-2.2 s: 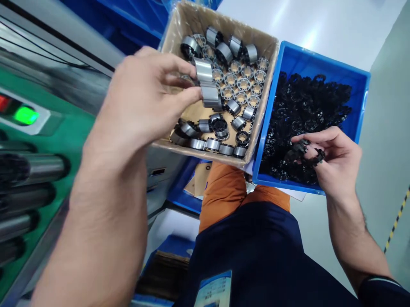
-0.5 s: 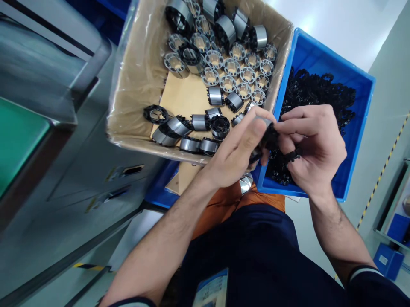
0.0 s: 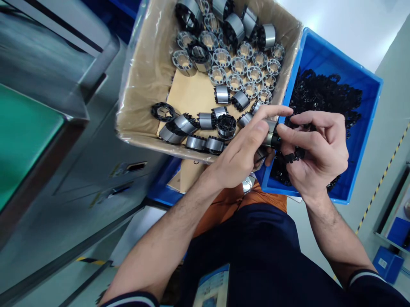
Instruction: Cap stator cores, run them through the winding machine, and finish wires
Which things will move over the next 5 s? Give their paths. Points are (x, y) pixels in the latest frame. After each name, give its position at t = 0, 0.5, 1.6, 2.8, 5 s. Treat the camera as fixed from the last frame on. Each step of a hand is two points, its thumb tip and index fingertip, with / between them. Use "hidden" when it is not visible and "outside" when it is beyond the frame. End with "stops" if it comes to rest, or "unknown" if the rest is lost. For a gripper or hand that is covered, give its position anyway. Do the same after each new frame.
silver stator core: (270, 134) (272, 140) (270, 135) (190, 91) (195, 82)
silver stator core: (260, 153) (262, 157) (257, 152) (188, 110) (272, 133)
black plastic end cap: hidden hidden hidden (284, 156) (279, 135)
left hand: (271, 121)/(292, 114) (285, 131)/(296, 120) (272, 121)/(285, 120) (248, 121)/(194, 19) (279, 121)/(289, 119)
right hand: (281, 137)/(273, 135) (281, 135)/(275, 133) (282, 137)/(277, 134) (277, 160)/(272, 149) (265, 148)/(271, 127)

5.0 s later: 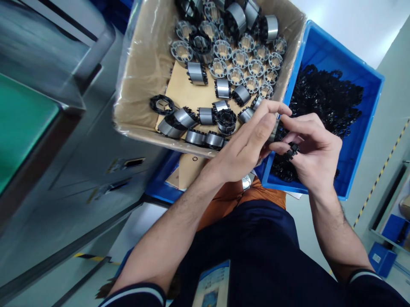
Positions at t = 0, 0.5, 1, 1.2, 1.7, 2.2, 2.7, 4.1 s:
silver stator core: (274, 128) (263, 112) (273, 124) (273, 126) hidden hidden hidden hidden
black plastic end cap: (281, 130) (267, 110) hidden hidden hidden hidden hidden hidden
black plastic end cap: (290, 152) (301, 139) (282, 126) (281, 128) hidden hidden hidden hidden
left hand: (283, 114)/(291, 114) (274, 94)/(276, 88) (275, 106)/(289, 111) (278, 110)/(293, 115) (224, 111)/(201, 74) (211, 96)/(201, 82) (214, 97)/(213, 95) (200, 131)/(208, 112)
right hand: (267, 143)/(274, 121) (293, 132)/(307, 134) (285, 122)/(280, 113) (282, 121)/(275, 113) (263, 79)/(258, 45) (171, 48)/outside (208, 68)/(210, 46) (235, 145)/(234, 131)

